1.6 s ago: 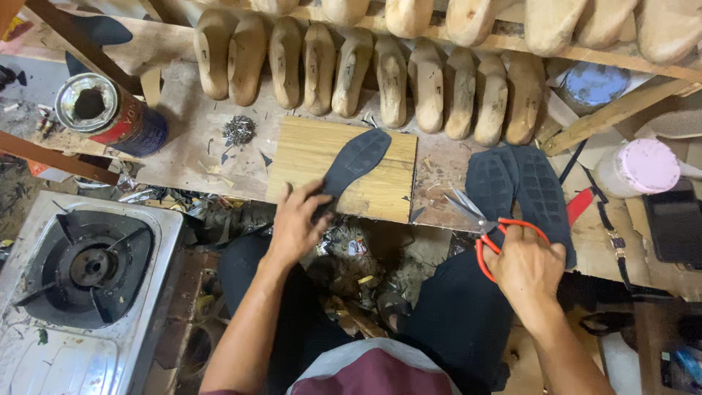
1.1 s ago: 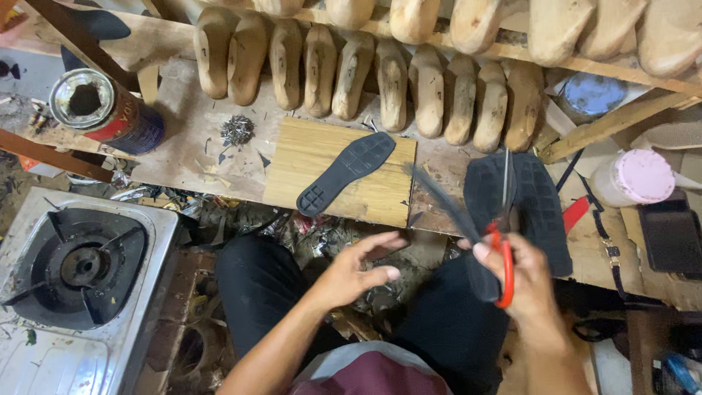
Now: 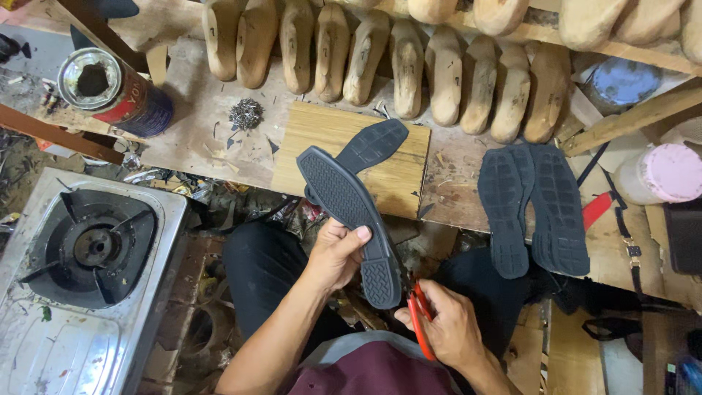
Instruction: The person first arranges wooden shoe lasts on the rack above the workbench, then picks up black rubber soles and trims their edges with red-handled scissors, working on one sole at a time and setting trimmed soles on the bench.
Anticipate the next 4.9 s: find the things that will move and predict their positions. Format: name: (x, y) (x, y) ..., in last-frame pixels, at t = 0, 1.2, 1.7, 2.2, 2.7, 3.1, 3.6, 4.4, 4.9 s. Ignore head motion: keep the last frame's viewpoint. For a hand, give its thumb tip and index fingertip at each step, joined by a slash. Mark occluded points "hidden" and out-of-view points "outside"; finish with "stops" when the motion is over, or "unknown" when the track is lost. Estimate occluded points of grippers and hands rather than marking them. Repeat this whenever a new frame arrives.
red-handled scissors: (414, 292) (408, 295) (413, 289) (413, 287) (415, 277) (410, 282) (410, 284) (427, 284) (426, 281)
black rubber sole: (355, 219) (359, 230) (373, 243) (369, 225) (370, 232) (365, 229) (367, 244) (361, 236) (363, 249)
left hand: (365, 231)/(366, 215) (366, 237)/(369, 220) (379, 252)/(385, 236) (359, 230)/(368, 216) (365, 239)/(369, 225) (355, 228)/(363, 209) (359, 241)/(368, 222) (349, 232)/(357, 218) (355, 244)/(365, 233)
right hand: (398, 314)/(414, 295) (397, 315)/(404, 299) (406, 305)/(404, 299) (402, 308)/(410, 291) (395, 300)/(417, 288) (394, 303)/(417, 284) (392, 306)/(419, 290) (410, 311)/(426, 290) (410, 315)/(434, 277)

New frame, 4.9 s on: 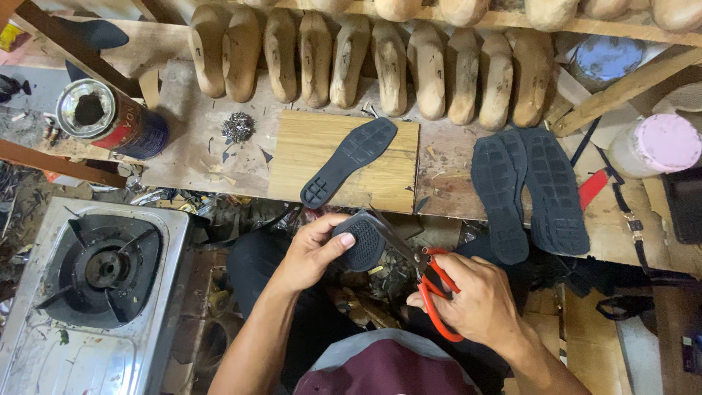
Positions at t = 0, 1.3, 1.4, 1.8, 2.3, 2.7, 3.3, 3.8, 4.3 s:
red-handled scissors: (422, 267) (433, 263) (434, 265) (430, 243) (428, 227) (424, 251) (425, 262) (434, 266) (436, 269)
black rubber sole: (360, 241) (362, 242) (361, 242) (394, 258) (363, 214) (316, 199) (308, 200) (314, 201) (316, 203)
left hand: (351, 238)/(360, 226) (353, 240)/(362, 229) (352, 240)/(362, 230) (382, 251)/(393, 235) (354, 231)/(364, 204) (328, 215)/(324, 192) (327, 218)/(324, 196) (331, 222)/(329, 199) (326, 224)/(328, 200)
right hand: (409, 301)/(430, 263) (425, 302)/(441, 264) (429, 302)/(443, 267) (420, 273)/(433, 258) (406, 255)/(415, 247) (406, 285)/(427, 248) (412, 298)/(434, 262) (423, 301)/(442, 272) (425, 300)/(441, 277)

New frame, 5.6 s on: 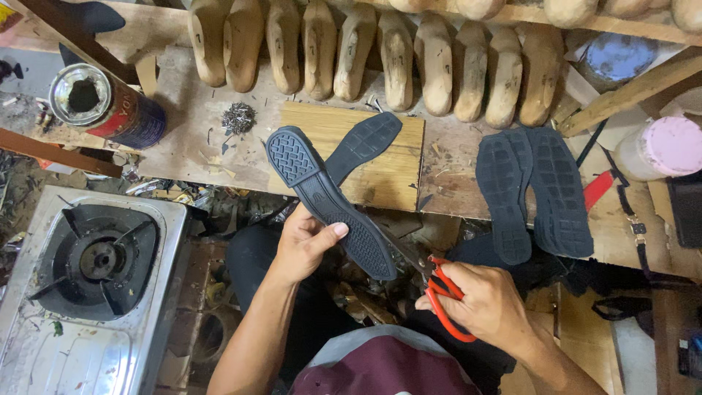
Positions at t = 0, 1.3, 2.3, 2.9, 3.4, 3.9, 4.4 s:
red-handled scissors: (429, 272) (422, 278) (412, 269) (413, 259) (417, 262) (421, 266) (407, 247)
black rubber sole: (331, 206) (359, 228) (371, 237) (382, 249) (383, 252) (371, 235) (377, 233)
left hand: (343, 228)/(341, 204) (359, 230)/(361, 215) (370, 230)/(375, 208) (383, 244)/(391, 223) (381, 244)/(388, 223) (346, 206)/(353, 191) (365, 232)/(375, 213)
right hand: (419, 303)/(436, 275) (413, 306)/(431, 290) (404, 284)/(404, 276) (402, 275)/(403, 267) (408, 274)/(405, 270) (402, 288)/(419, 275) (387, 273)/(415, 237)

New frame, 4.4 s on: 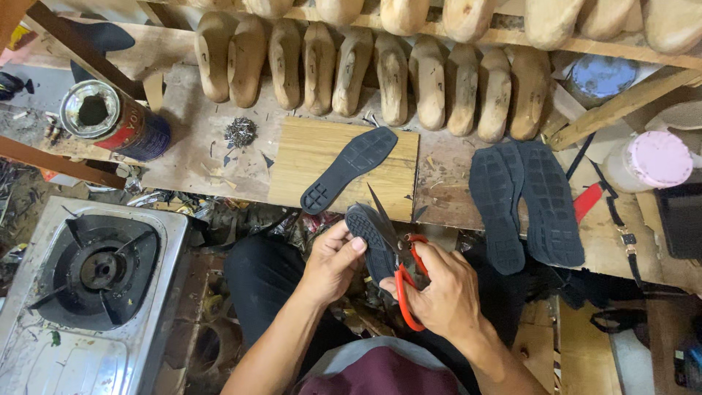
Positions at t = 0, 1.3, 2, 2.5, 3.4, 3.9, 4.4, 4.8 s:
red-handled scissors: (401, 257) (431, 278) (452, 278) (417, 279) (399, 276) (425, 272) (438, 272) (435, 270)
black rubber sole: (373, 244) (368, 257) (364, 249) (356, 264) (365, 260) (357, 240) (340, 162) (345, 165)
left hand: (361, 242)/(371, 225) (357, 263)/(369, 217) (351, 254)/(363, 217) (314, 210)/(358, 194) (337, 222)/(364, 203) (355, 224)/(354, 199) (305, 194)/(300, 178) (301, 194)/(297, 178)
right hand: (382, 283)/(410, 247) (422, 320)/(441, 283) (445, 310)/(457, 288) (405, 303)/(425, 286) (386, 298)/(406, 288) (413, 290)/(423, 282) (427, 291)/(433, 283) (421, 288)/(431, 284)

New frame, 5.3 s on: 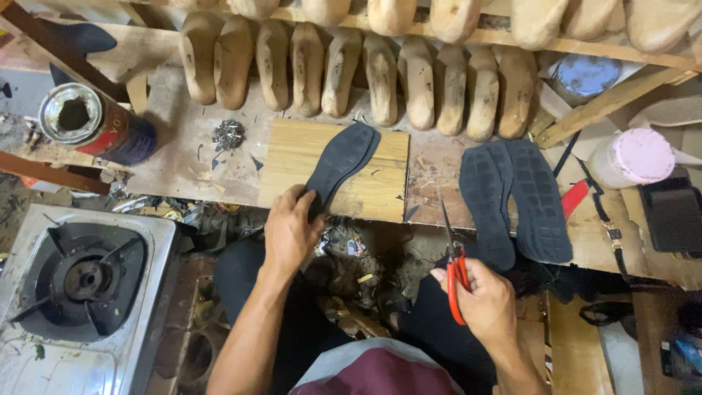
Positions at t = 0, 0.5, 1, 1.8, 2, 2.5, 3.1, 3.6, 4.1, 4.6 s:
red-handled scissors: (454, 251) (493, 228) (494, 216) (418, 284) (418, 290) (406, 285) (411, 290) (413, 302) (405, 289) (409, 290)
black rubber sole: (337, 166) (344, 160) (341, 150) stops
black rubber sole: (486, 206) (485, 196) (471, 200) (326, 199) (306, 194) (310, 209) (308, 205) (304, 203) (337, 219) (322, 210)
left hand: (320, 217)/(310, 190) (342, 211)/(331, 185) (403, 264)/(404, 236) (338, 224)/(331, 193) (326, 219)/(315, 190) (331, 233)/(319, 209) (331, 235)/(322, 215) (329, 232)/(320, 215) (350, 251)/(345, 222) (333, 227)/(335, 211)
right hand: (439, 274)/(452, 271) (485, 249)/(510, 234) (479, 249)/(497, 230) (411, 311)/(418, 289) (411, 320)/(420, 290) (392, 320)/(412, 292) (397, 325)/(416, 299) (407, 335)/(418, 310) (393, 317)/(411, 296) (400, 319)/(411, 298)

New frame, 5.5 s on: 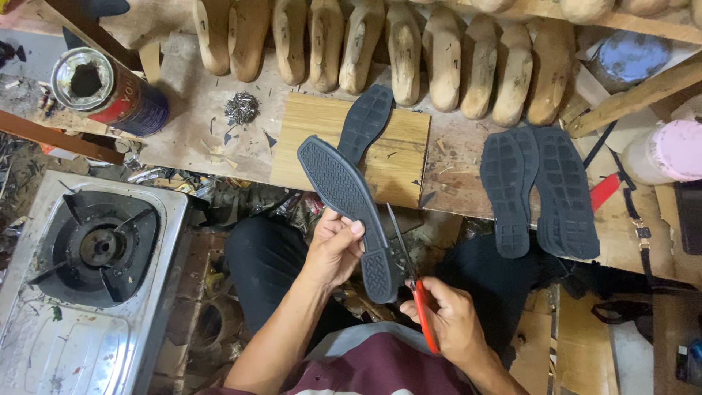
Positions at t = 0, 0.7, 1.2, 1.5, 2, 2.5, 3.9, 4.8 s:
red-handled scissors: (416, 282) (419, 277) (422, 274) (416, 263) (419, 274) (417, 273) (422, 273) (424, 276)
black rubber sole: (354, 213) (370, 226) (361, 220) (365, 227) (369, 237) (373, 246) stops
left hand: (360, 225)/(359, 200) (374, 242)/(376, 222) (354, 218)/(348, 191) (363, 233)/(358, 205) (363, 241)/(362, 213) (367, 251)/(369, 220) (369, 248)/(378, 223) (367, 240)/(376, 223)
right hand: (402, 306)/(410, 289) (412, 295)/(414, 282) (406, 297)/(423, 284) (398, 294)/(425, 259) (403, 302)/(429, 281) (400, 304)/(425, 271) (407, 297)/(430, 280) (407, 300)/(427, 276)

